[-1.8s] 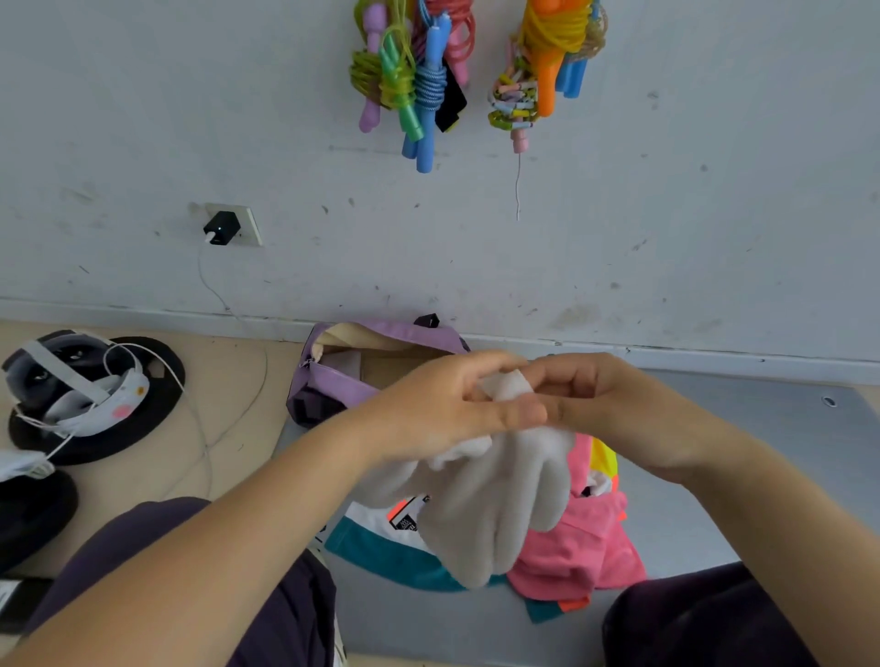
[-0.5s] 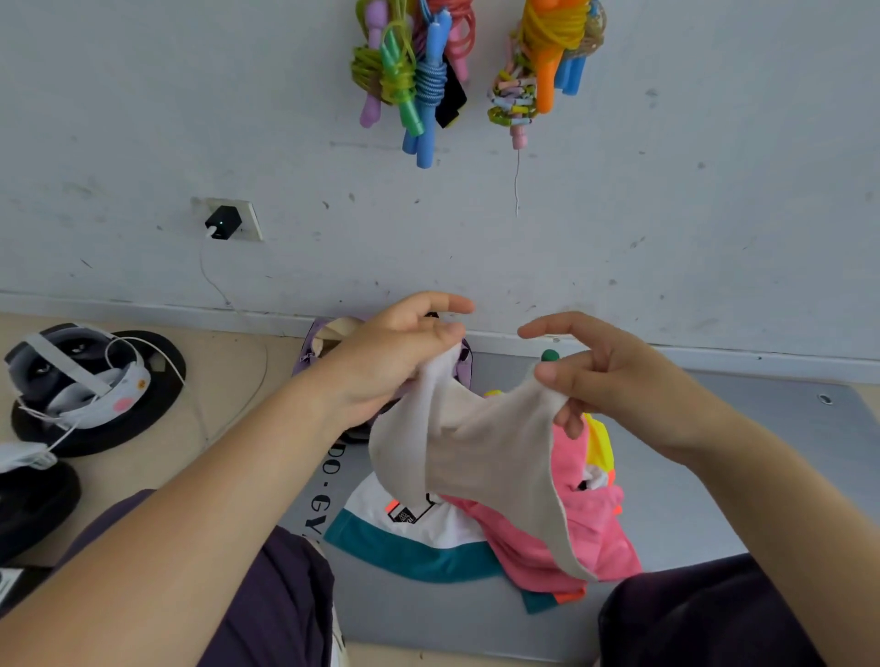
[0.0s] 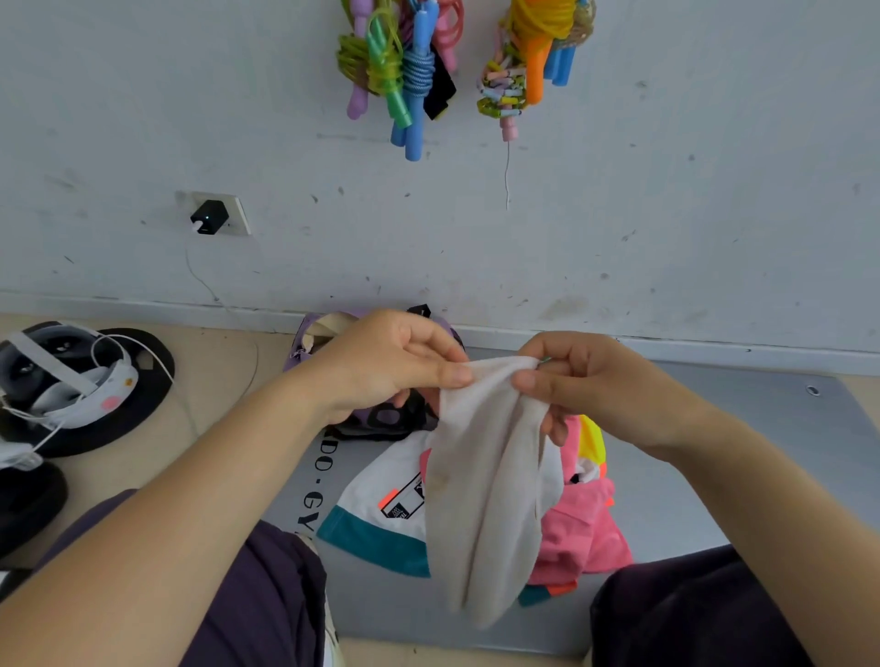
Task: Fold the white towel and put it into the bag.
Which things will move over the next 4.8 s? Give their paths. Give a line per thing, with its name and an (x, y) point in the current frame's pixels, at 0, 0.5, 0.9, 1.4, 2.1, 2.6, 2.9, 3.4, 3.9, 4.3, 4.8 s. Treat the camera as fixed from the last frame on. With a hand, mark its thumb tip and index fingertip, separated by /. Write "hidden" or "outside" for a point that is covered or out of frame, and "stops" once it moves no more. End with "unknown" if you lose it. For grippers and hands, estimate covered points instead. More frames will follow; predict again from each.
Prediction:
white towel: (484, 481) (470, 422) (458, 450) (508, 479) (485, 442) (457, 480) (482, 438) (458, 418) (478, 384) (499, 407) (463, 414)
left hand: (468, 378)/(465, 367) (451, 335)/(449, 343) (473, 342)/(464, 349) (485, 346)/(493, 353) (506, 369)/(502, 360) (464, 356)/(473, 355) (447, 355)/(447, 355) (392, 291)/(400, 290) (394, 315)/(405, 325) (377, 320)/(383, 330) (364, 306)/(350, 326)
right hand: (514, 380)/(516, 387) (519, 370)/(510, 351) (507, 384)/(515, 388) (501, 361)/(496, 363) (501, 355)/(519, 356) (491, 420)/(487, 414) (505, 393)/(515, 395) (555, 384)/(579, 379) (607, 343)/(603, 343) (606, 339)/(635, 356) (600, 337)/(620, 352)

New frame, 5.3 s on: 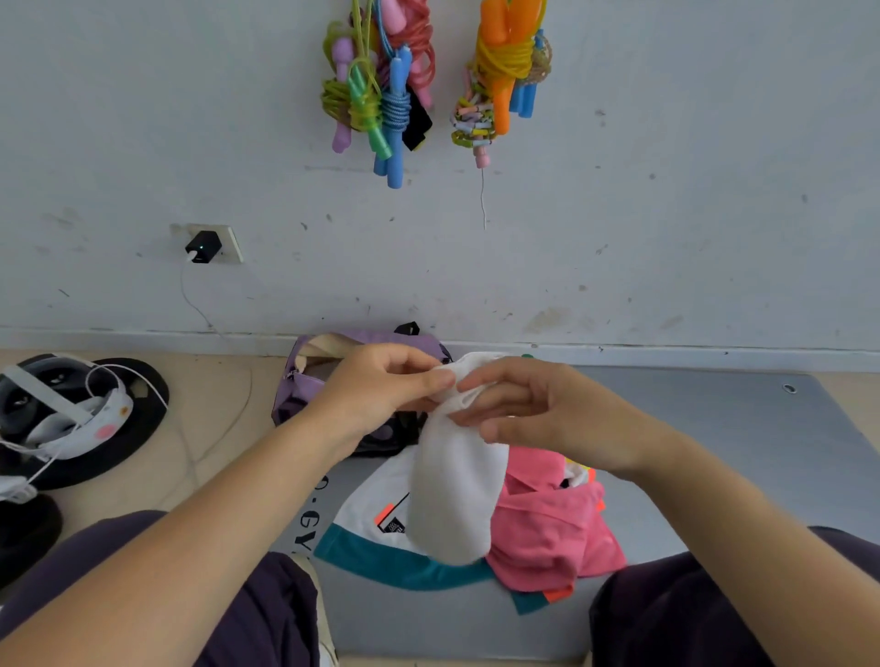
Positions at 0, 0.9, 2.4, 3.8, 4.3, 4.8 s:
white towel: (459, 468) (472, 455) (470, 418) (469, 427) (478, 440) (473, 380)
left hand: (456, 379)/(446, 374) (454, 379)/(454, 360) (465, 377)/(477, 373) (427, 361)/(424, 346) (430, 320)/(452, 336) (427, 336)/(437, 338)
right hand: (485, 431)/(463, 400) (509, 401)/(509, 372) (572, 294)/(568, 319) (518, 363)/(522, 359) (547, 314)/(547, 346) (535, 362)/(527, 333)

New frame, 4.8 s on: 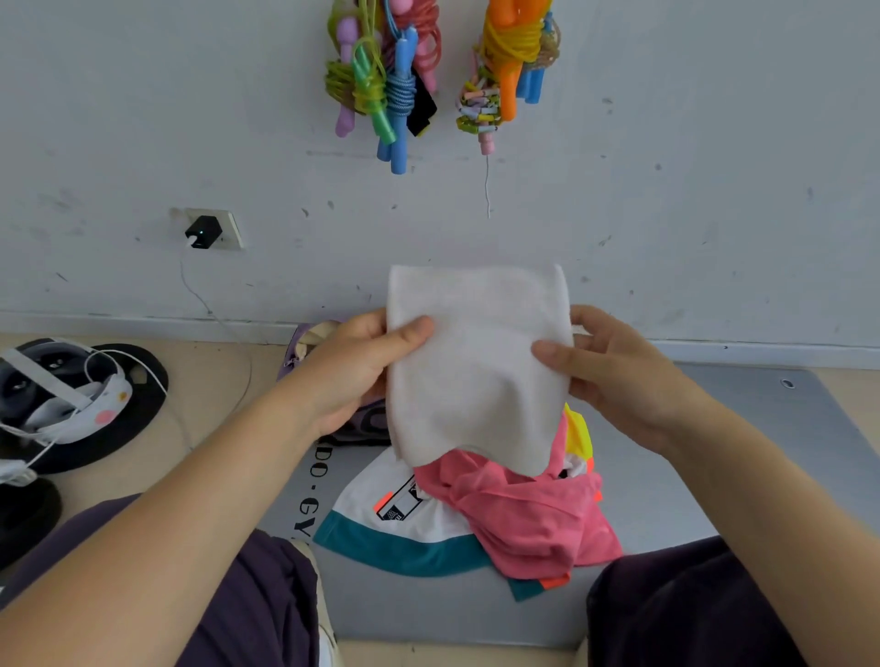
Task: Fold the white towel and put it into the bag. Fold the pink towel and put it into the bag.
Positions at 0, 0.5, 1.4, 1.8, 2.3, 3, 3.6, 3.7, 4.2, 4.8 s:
white towel: (477, 366) (486, 377) (455, 442) (468, 415) (490, 397) (387, 370) (364, 362) (361, 369) (370, 376) (361, 369)
purple duffel bag: (337, 378) (337, 378) (337, 378) (337, 378) (337, 378) (337, 378) (334, 354) (334, 355) (334, 357) (347, 366)
left hand: (432, 321)/(441, 324) (460, 372)/(449, 313) (503, 395)/(483, 393) (484, 371)/(483, 357) (513, 386)/(500, 349) (375, 344)/(373, 330) (341, 386)/(333, 379) (336, 392)/(330, 391) (326, 387)/(329, 389) (340, 379)/(326, 392)
right hand: (540, 348)/(531, 321) (513, 376)/(521, 320) (512, 332)/(527, 344) (512, 355)/(516, 371) (506, 335)/(499, 344) (402, 337)/(410, 339) (370, 357)/(381, 354) (362, 359)/(377, 356) (370, 372)/(383, 379) (366, 365)/(371, 368)

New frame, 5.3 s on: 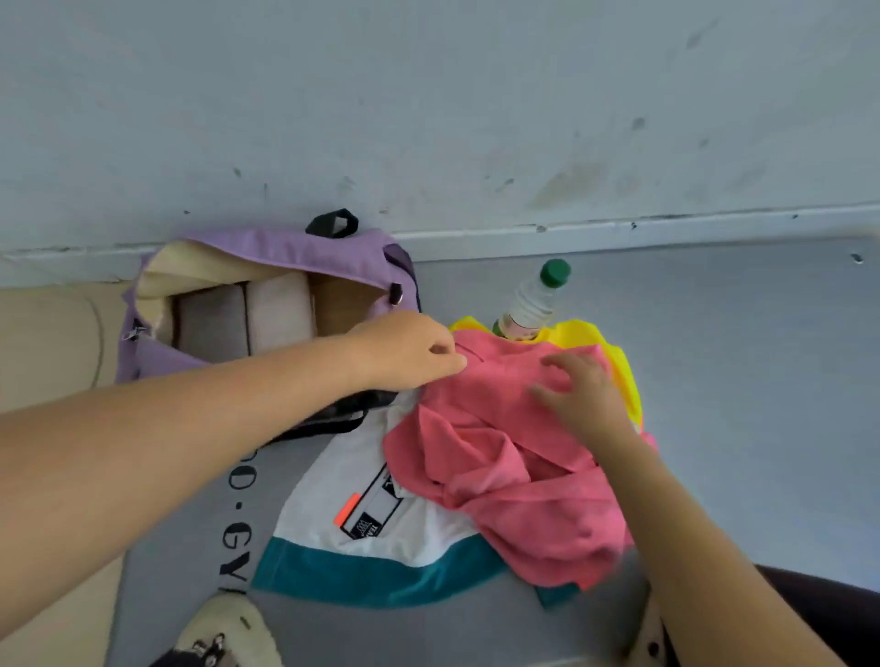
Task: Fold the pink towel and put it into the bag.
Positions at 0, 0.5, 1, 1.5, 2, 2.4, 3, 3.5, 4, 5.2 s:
pink towel: (502, 406) (482, 394) (524, 515) outside (584, 638) outside (574, 637) (503, 572) (518, 632) (487, 650)
left hand: (467, 356)/(441, 373) (580, 346)/(530, 330) unknown
right hand: (530, 390)/(543, 368) (555, 343)/(557, 336) unknown

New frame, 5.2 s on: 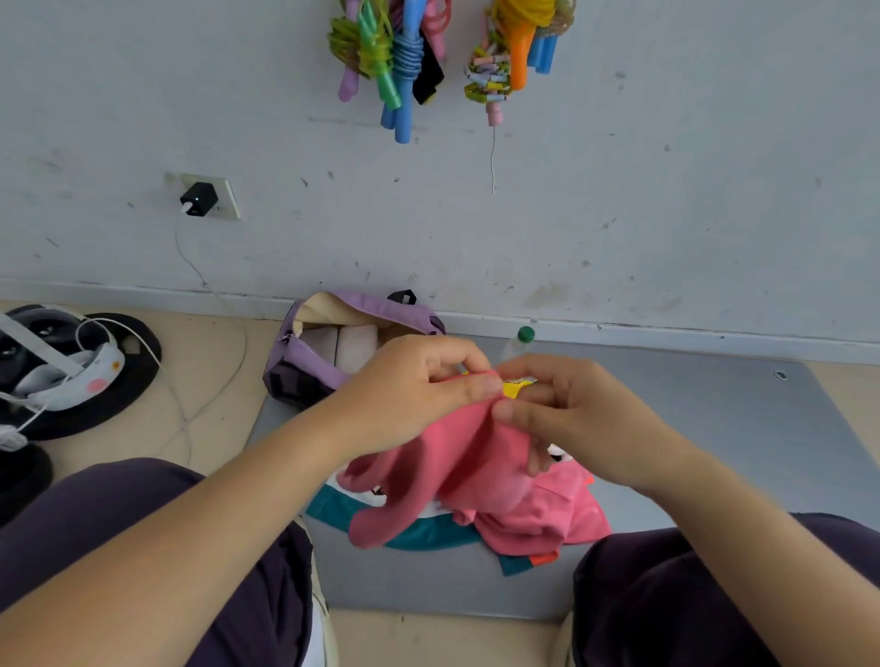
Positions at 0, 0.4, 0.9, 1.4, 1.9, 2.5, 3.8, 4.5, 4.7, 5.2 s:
pink towel: (451, 461) (464, 456) (439, 476) (456, 444) (459, 451) (447, 427) (493, 489) (501, 430) (481, 416) (470, 428)
left hand: (499, 382)/(492, 393) (449, 365)/(422, 379) (490, 381)/(478, 399) (498, 387)/(495, 395) (448, 335)/(456, 344) (464, 348)/(463, 355) (501, 395)/(512, 390) (443, 385)/(440, 379) (418, 339)/(422, 337) (394, 347)/(370, 376)
right hand: (497, 408)/(484, 380) (579, 341)/(581, 346) (503, 399)/(506, 397) (497, 411)/(477, 374) (520, 388)/(519, 385) (498, 425)/(512, 434) (507, 398)/(502, 372) (540, 400)/(555, 402) (554, 398)/(567, 394) (590, 389)/(582, 386)

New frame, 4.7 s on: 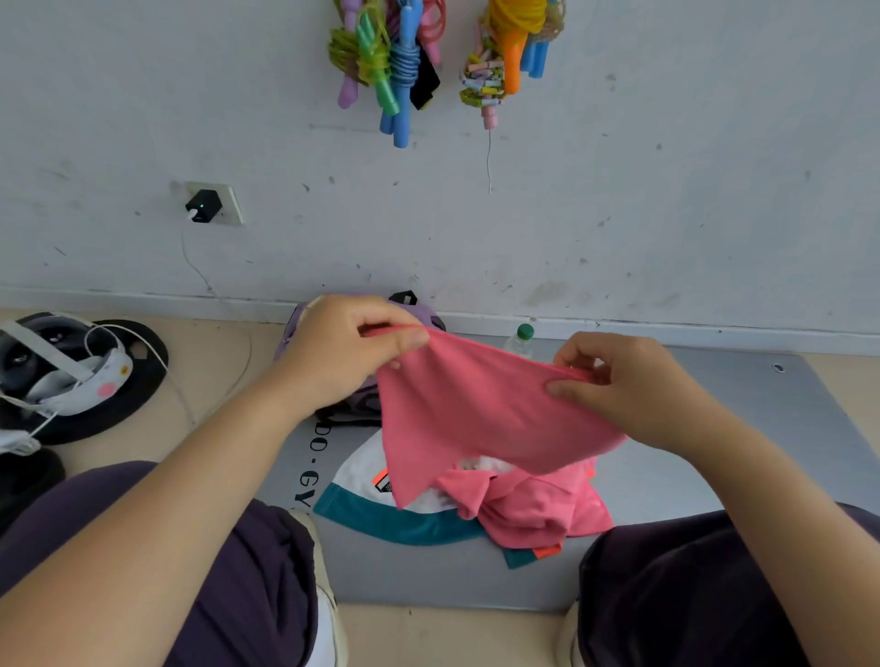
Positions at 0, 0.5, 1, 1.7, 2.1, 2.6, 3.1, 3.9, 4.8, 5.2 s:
pink towel: (481, 406) (471, 418) (486, 413) (475, 383) (462, 376) (461, 374) (491, 416) (504, 376) (520, 386) (499, 331)
left hand: (420, 334)/(424, 332) (397, 342)/(375, 371) (396, 340)/(402, 333) (358, 301)/(358, 309) (338, 242)/(343, 247) (446, 304)/(446, 311) (490, 311)/(500, 322) (438, 322)/(443, 320) (496, 366)/(494, 354) (453, 297)/(467, 293)
right hand: (551, 388)/(563, 383) (586, 379)/(578, 376) (602, 354)/(591, 355) (602, 316)/(607, 327) (610, 280)/(620, 293) (491, 365)/(484, 346) (496, 335)/(509, 333) (554, 328)/(562, 327) (597, 258)/(603, 271) (567, 296)/(539, 282)

